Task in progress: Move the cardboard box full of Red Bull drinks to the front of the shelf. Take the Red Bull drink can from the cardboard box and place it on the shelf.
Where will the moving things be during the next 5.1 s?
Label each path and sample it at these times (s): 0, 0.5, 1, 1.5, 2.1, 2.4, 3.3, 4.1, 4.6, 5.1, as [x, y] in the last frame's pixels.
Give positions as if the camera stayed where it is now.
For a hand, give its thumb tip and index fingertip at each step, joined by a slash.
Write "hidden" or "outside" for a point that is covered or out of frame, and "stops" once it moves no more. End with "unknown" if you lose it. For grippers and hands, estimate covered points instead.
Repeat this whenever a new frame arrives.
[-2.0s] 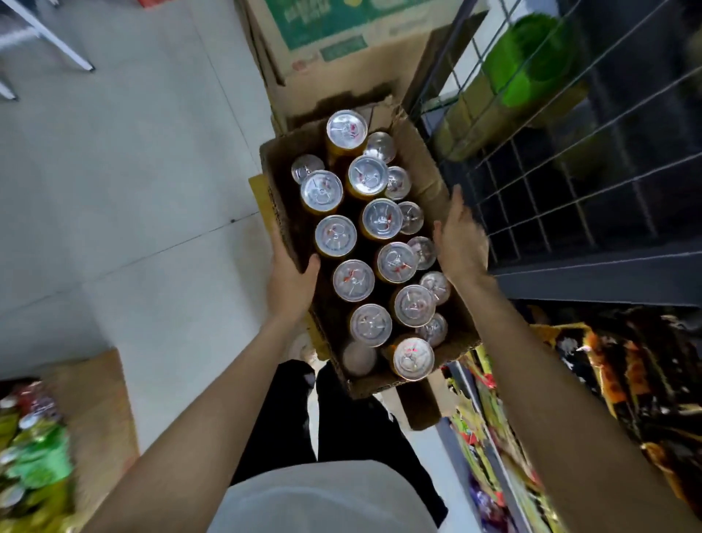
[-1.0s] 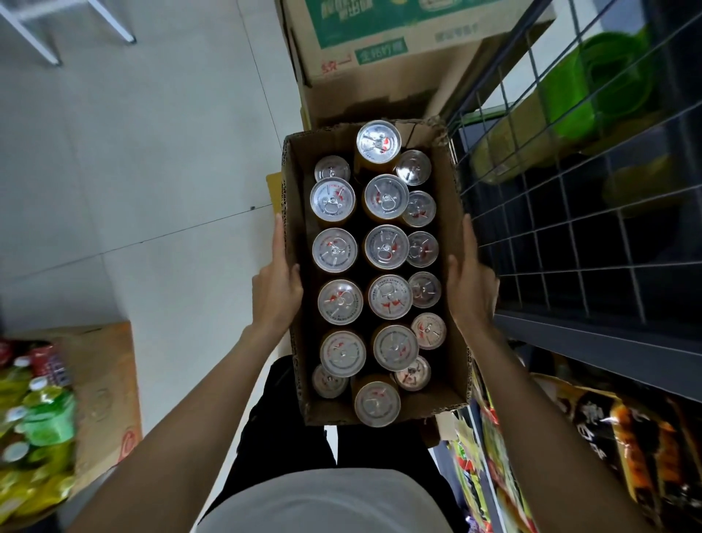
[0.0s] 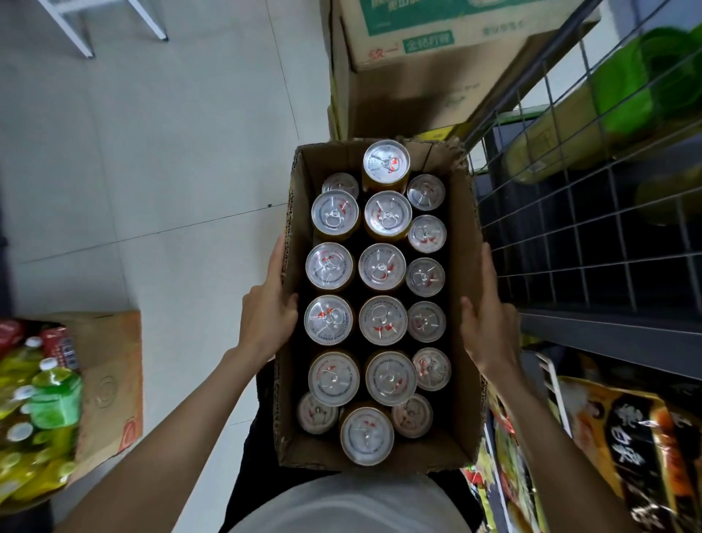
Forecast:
open cardboard box of cans: [380, 306] [259, 321] [62, 214] outside outside outside outside outside outside outside
gold Red Bull can: [386, 164] [180, 150] outside outside outside outside outside outside outside outside
gold Red Bull can: [387, 215] [216, 209] outside outside outside outside outside outside outside outside
gold Red Bull can: [382, 267] [240, 267] outside outside outside outside outside outside outside outside
gold Red Bull can: [383, 320] [254, 325] [32, 214] outside outside outside outside outside outside outside
gold Red Bull can: [329, 267] [188, 266] outside outside outside outside outside outside outside outside
gold Red Bull can: [328, 320] [194, 324] outside outside outside outside outside outside outside outside
gold Red Bull can: [335, 214] [170, 208] outside outside outside outside outside outside outside outside
gold Red Bull can: [333, 378] [200, 389] outside outside outside outside outside outside outside outside
gold Red Bull can: [391, 378] [260, 391] [49, 277] outside outside outside outside outside outside outside
gold Red Bull can: [367, 435] [227, 457] [17, 344] outside outside outside outside outside outside outside
left hand: [294, 295]/[281, 230] [140, 297]/[125, 223] outside outside outside outside outside outside outside outside
right hand: [462, 297]/[493, 244] [342, 305]/[357, 241] [124, 195]/[116, 113] outside outside outside outside outside outside outside

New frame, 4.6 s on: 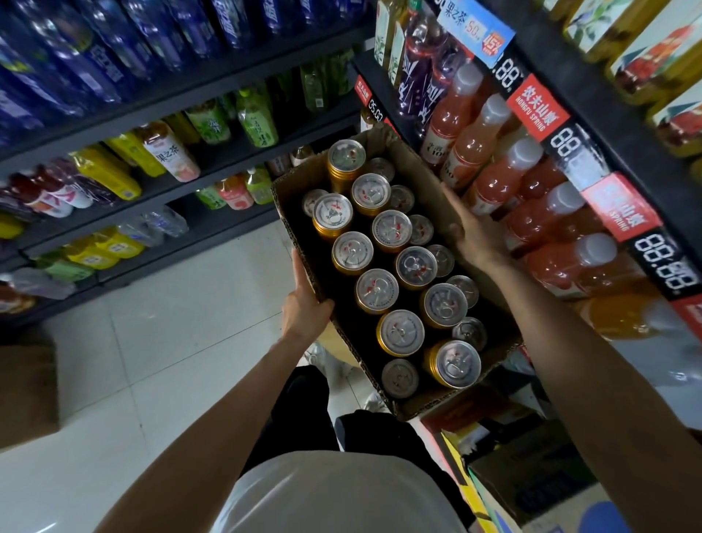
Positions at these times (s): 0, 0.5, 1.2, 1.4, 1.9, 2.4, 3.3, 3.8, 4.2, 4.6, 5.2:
gold Red Bull can: [346, 160] [347, 161] [343, 158] [347, 164] [358, 101] outside hidden hidden hidden hidden hidden
gold Red Bull can: [371, 194] [371, 195] [371, 195] [373, 198] [404, 156] [601, 85] hidden hidden hidden hidden hidden
left hand: [329, 297]/[293, 246] [323, 279]/[292, 249] [325, 173]/[345, 129] [330, 184]/[371, 142] [357, 114]/[388, 52] outside unknown
right hand: [456, 226]/[445, 183] [452, 241]/[456, 206] [373, 210]/[396, 163] [368, 219]/[394, 176] [396, 147]/[440, 143] [663, 18]/[690, 22] unknown

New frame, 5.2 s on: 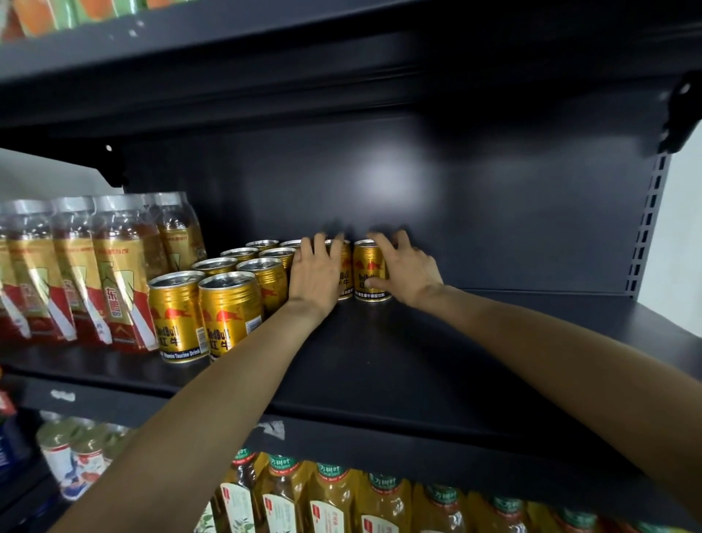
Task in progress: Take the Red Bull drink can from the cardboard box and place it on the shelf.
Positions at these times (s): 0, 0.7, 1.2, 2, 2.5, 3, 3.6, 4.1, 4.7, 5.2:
gold Red Bull can: [341, 269] [337, 255] stops
gold Red Bull can: [372, 270] [371, 253] stops
gold Red Bull can: outside outside outside outside outside outside [350, 300] [340, 288] [320, 289] [322, 284]
gold Red Bull can: outside outside outside outside outside outside [417, 300] [393, 286] [387, 287] [364, 284]
left hand: [338, 280]/[337, 230] [361, 307]/[368, 271] outside outside outside outside [365, 262]/[336, 246] [353, 260]/[327, 245] [331, 278]/[335, 246] [324, 275]/[325, 237]
right hand: [367, 278]/[372, 232] [391, 314]/[391, 264] outside outside outside outside [401, 267]/[413, 247] [391, 260]/[393, 247] [373, 278]/[385, 249] [347, 287]/[376, 232]

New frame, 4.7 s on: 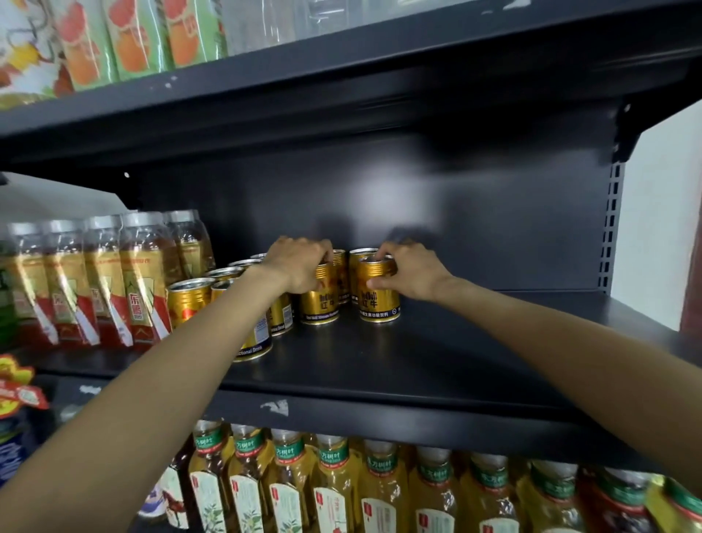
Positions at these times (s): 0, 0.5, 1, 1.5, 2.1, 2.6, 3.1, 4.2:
gold Red Bull can: [378, 289] [357, 287] [356, 288] [356, 287] [317, 299] stops
left hand: [327, 282]/[331, 253] [321, 279]/[322, 245] [324, 293]/[325, 253] [320, 295]/[323, 250] [272, 388]/[285, 360] outside outside outside/[203, 505]
right hand: [365, 280]/[375, 255] [342, 289]/[367, 240] [351, 289]/[354, 257] [359, 288]/[371, 237] [348, 376]/[350, 346] outside outside outside

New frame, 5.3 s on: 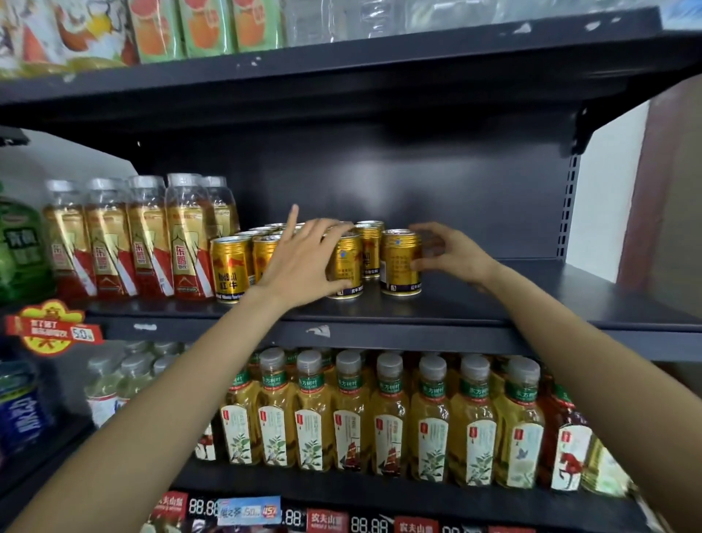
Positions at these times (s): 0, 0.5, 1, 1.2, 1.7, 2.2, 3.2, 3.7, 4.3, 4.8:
gold Red Bull can: [343, 265] [333, 261] [335, 258] [335, 258] [335, 258] [326, 260] stops
gold Red Bull can: [400, 263] [379, 264] [366, 260] [365, 259] [365, 259] [364, 241] stops
gold Red Bull can: hidden hidden hidden hidden hidden hidden outside outside outside [352, 282]
gold Red Bull can: hidden hidden hidden hidden hidden hidden outside outside outside [427, 260]
left hand: [354, 279]/[350, 219] [342, 280]/[343, 220] [328, 275]/[342, 219] [330, 277]/[337, 219] [334, 279]/[335, 220] [335, 292]/[332, 253] outside outside outside/[317, 458] [376, 260]/[352, 232]
right hand: [409, 268]/[406, 232] [378, 282]/[383, 234] [362, 278]/[375, 227] [357, 276]/[372, 226] [369, 277]/[374, 217] [371, 290]/[380, 243] outside outside outside/[447, 486] [433, 230]/[422, 240]

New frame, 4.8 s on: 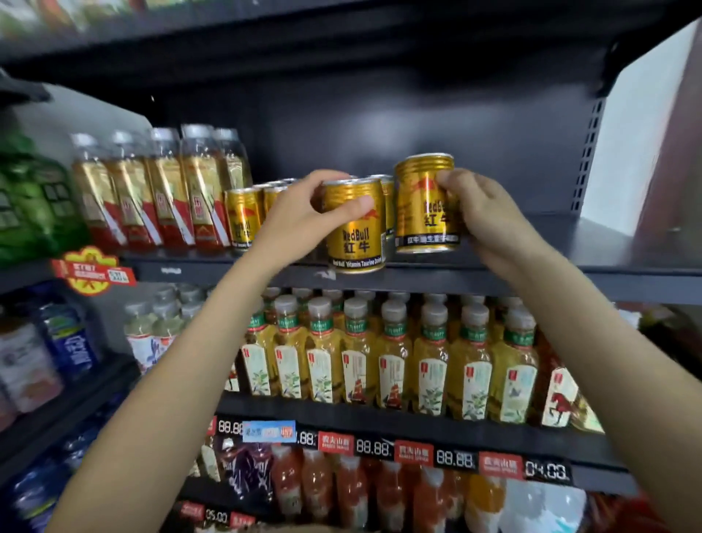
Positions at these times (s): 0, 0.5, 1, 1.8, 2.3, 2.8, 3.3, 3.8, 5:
gold Red Bull can: [353, 224] [336, 213] [327, 217] stops
gold Red Bull can: [426, 203] [385, 213] [376, 218] [367, 217] stops
gold Red Bull can: outside outside outside outside outside outside outside outside [469, 194]
gold Red Bull can: outside outside outside outside outside outside outside outside [553, 207]
left hand: [374, 201]/[355, 178] [355, 208]/[338, 168] [336, 209]/[321, 168] [332, 226]/[320, 179] [334, 221]/[316, 170] [294, 418]/[310, 400] outside outside [500, 178]/[443, 151]
right hand: [432, 173]/[421, 184] [385, 197]/[381, 170] [379, 205]/[404, 163] [363, 232]/[375, 184] [354, 229]/[395, 164] [355, 459]/[357, 431] outside outside [553, 225]/[558, 162]

